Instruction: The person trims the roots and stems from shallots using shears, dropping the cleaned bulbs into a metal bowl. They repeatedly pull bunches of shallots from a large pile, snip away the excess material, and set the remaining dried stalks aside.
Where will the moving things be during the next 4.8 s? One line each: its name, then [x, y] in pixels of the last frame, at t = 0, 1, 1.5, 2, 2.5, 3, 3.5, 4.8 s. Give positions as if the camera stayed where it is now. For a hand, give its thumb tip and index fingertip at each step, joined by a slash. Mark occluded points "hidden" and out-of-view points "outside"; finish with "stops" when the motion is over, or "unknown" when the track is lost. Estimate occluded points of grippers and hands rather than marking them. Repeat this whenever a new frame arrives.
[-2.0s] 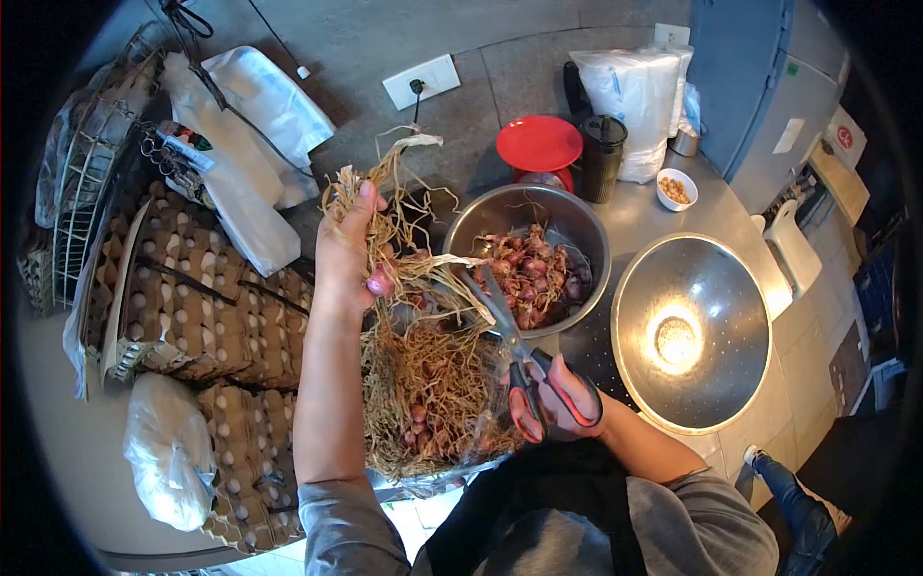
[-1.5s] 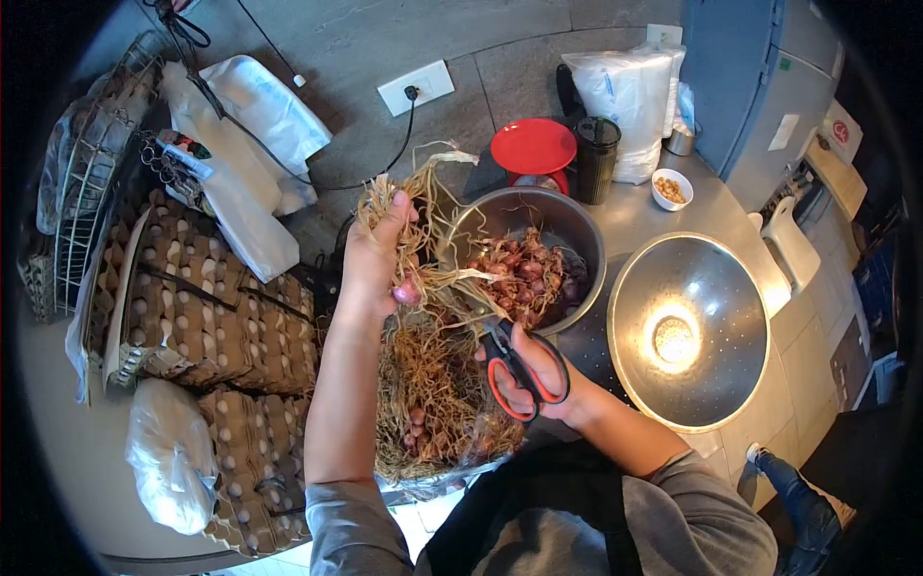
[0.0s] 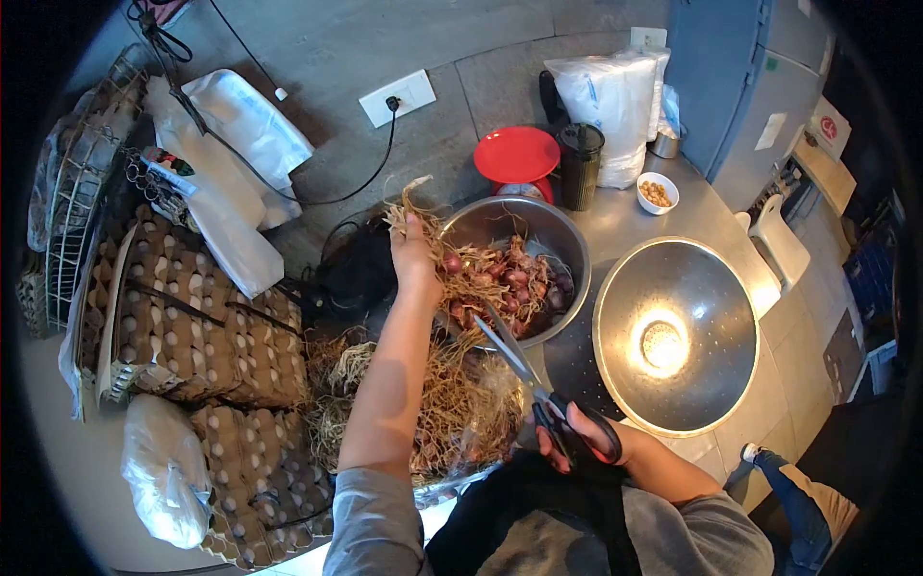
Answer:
black and red shears: [541, 395] [504, 349] [512, 346] [550, 351] [510, 363] [516, 370] [355, 387] [304, 372]
shallot bunch with long dried stalks: [430, 248] [455, 261] [462, 265] [280, 317] [133, 391] [100, 363] [129, 330] [278, 369]
left hand: [411, 215]/[413, 215] [435, 246]/[452, 242] [443, 245]/[446, 240] [210, 281]/[233, 286] [73, 395]/[86, 392] unknown
right hand: [577, 402]/[530, 424] [504, 365]/[496, 369] [516, 358]/[505, 370] [568, 361]/[536, 380] [536, 367]/[507, 394] [536, 372]/[505, 390] [336, 449]/[340, 390] [309, 418]/[303, 394]

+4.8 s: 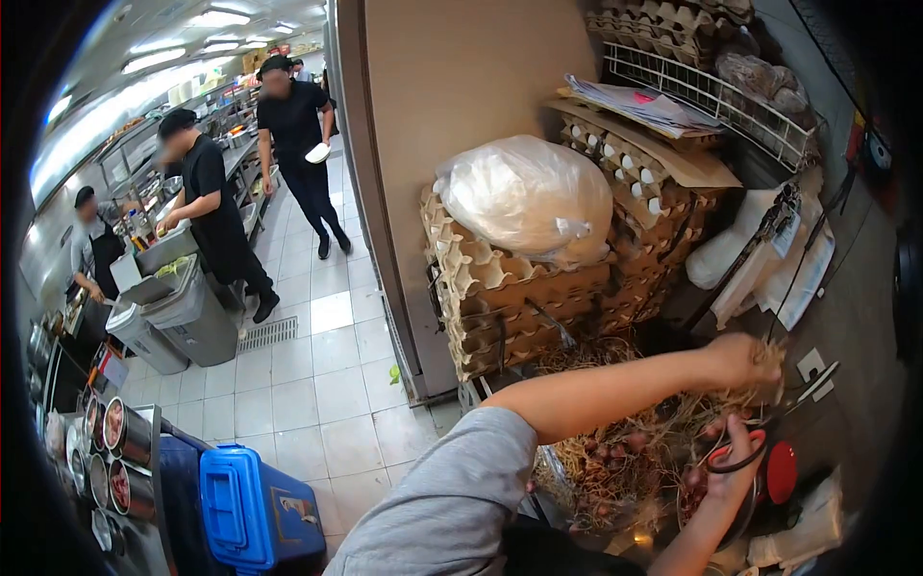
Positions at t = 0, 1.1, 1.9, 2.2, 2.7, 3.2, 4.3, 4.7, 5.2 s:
black and red shears: [769, 420] [753, 468] [720, 553] outside outside outside [723, 537] [708, 518] [707, 510]
shallot bunch with long dried stalks: [743, 386] [742, 288] [813, 388] [803, 454] [802, 482] [813, 478] [810, 446] stops
left hand: [776, 372]/[762, 363] [781, 248]/[780, 253] [849, 358]/[837, 362] [844, 427]/[834, 427] [807, 463]/[823, 462] [820, 469]/[830, 455] [810, 440]/[816, 427] [818, 432]/[825, 418] [815, 437]/[823, 422]
right hand: [732, 420]/[737, 410] [742, 450]/[738, 444] [709, 558]/[718, 542] outside/[695, 573] outside outside [722, 561]/[705, 527] [714, 547]/[688, 509] [711, 527]/[689, 506]

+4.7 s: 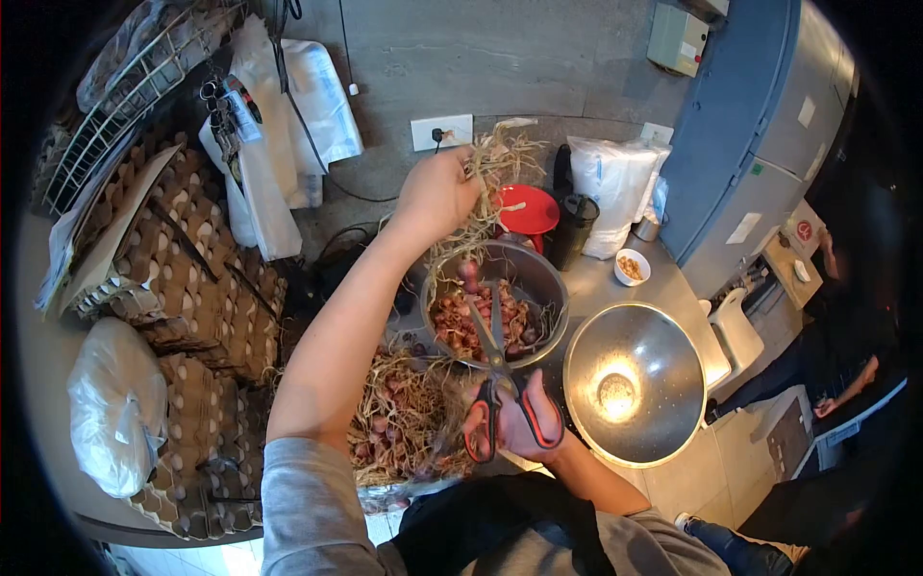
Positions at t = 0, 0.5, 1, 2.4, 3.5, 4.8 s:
black and red shears: [499, 369] [492, 356] [511, 353] [522, 358] [523, 372] [535, 392]
shallot bunch with long dried stalks: [483, 187] [487, 196] [491, 185] [507, 239] [237, 303] [292, 368]
left hand: [480, 182]/[475, 160] [482, 191]/[475, 168] [486, 175]/[481, 154] [512, 216]/[503, 198] [224, 303]/[217, 293] [304, 413]/[306, 402]
right hand: [544, 370]/[472, 390] [517, 358]/[474, 377] [540, 354]/[493, 373] [548, 362]/[499, 378] [553, 369]/[507, 391] [561, 393]/[520, 413]

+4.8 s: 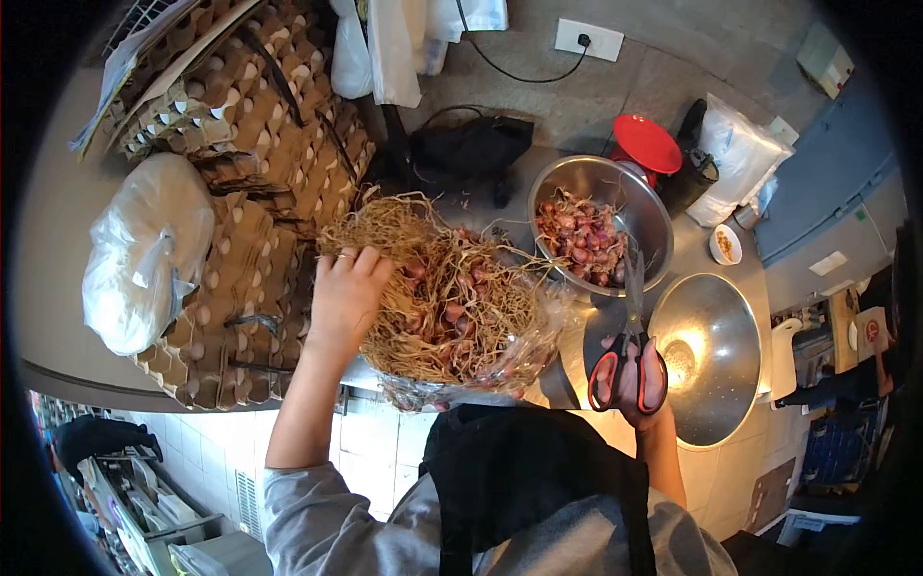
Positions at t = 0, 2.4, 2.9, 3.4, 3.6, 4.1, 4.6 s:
black and red shears: [633, 327] hidden hidden [682, 354] [674, 350] [662, 329] [658, 317]

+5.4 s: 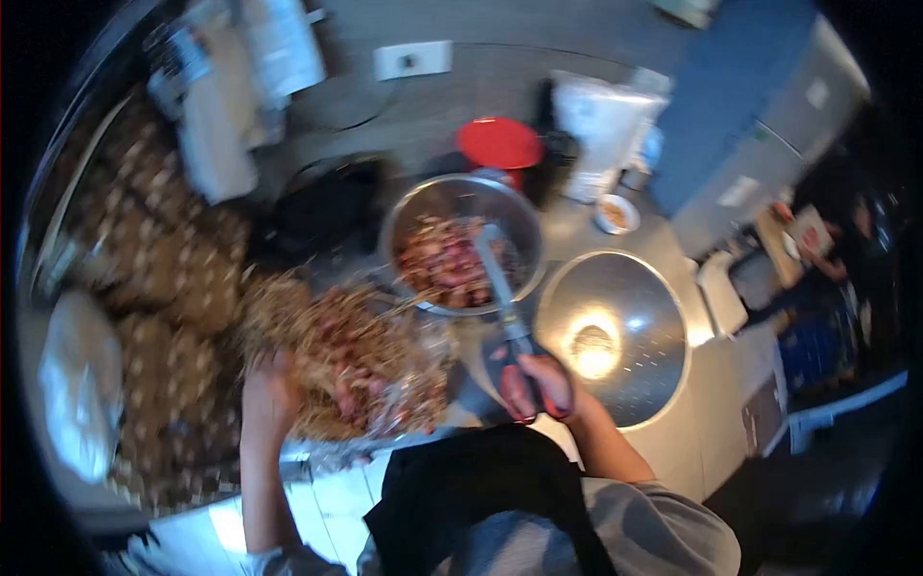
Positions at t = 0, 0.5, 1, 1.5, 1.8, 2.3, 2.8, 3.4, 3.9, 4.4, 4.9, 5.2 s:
black and red shears: [518, 336] [510, 329] [510, 326] [523, 326] [538, 337] [502, 309] [495, 289] [497, 292] [519, 311] [494, 312] [486, 290] [484, 287]
small shallot bunch with short stalks: [310, 360] [248, 311] [316, 353] [254, 219] [372, 169] [483, 218] [480, 226] [481, 229] [451, 212] [461, 216] [470, 220] [462, 223]
left hand: [287, 381]/[286, 354] [220, 306]/[225, 287] [316, 359]/[302, 332] [229, 183]/[229, 181] [369, 118]/[363, 124] [483, 212]/[471, 208] [472, 213]/[466, 208] [480, 225]/[477, 216] [452, 191]/[446, 201] [464, 201]/[460, 200] [467, 215]/[461, 210] [458, 218]/[444, 207]
right hand: [526, 356]/[497, 358] [523, 347]/[495, 354] [524, 347]/[495, 349] [538, 349]/[505, 352] [580, 366]/[502, 359] [539, 318]/[468, 334] [519, 295]/[474, 325] [530, 296]/[460, 316] [556, 326]/[487, 339] [544, 319]/[461, 343] [529, 298]/[451, 324] [516, 284]/[463, 316]

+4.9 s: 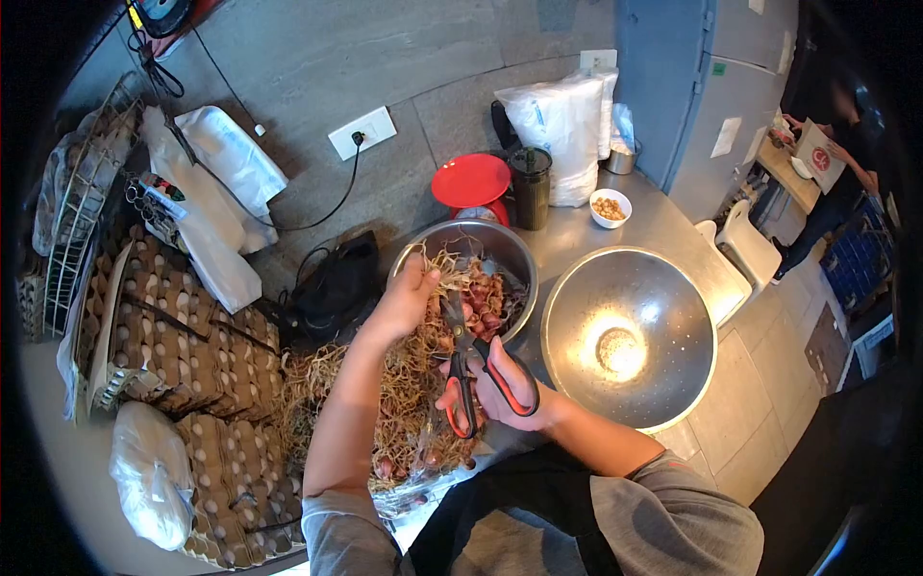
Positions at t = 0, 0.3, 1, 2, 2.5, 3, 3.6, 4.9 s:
black and red shears: [463, 338] [464, 335] [445, 367] [459, 362] [466, 375] [468, 352] [481, 359] [477, 351]
small shallot bunch with short stalks: [444, 274] [440, 278] [402, 263] [418, 303] [420, 285] [430, 293] [408, 277] [412, 264]
left hand: [438, 272]/[434, 267] [433, 276]/[420, 269] [398, 244]/[396, 254] [427, 322]/[411, 301] [419, 284]/[414, 281] [426, 295]/[415, 281] [407, 281]/[396, 272] [412, 271]/[403, 265]
right hand: [502, 337]/[443, 375] [493, 324]/[453, 364] [471, 364]/[434, 405] [469, 374]/[449, 387] [482, 383]/[456, 406] [483, 354]/[457, 385] [507, 371]/[472, 407] [511, 355]/[463, 393]

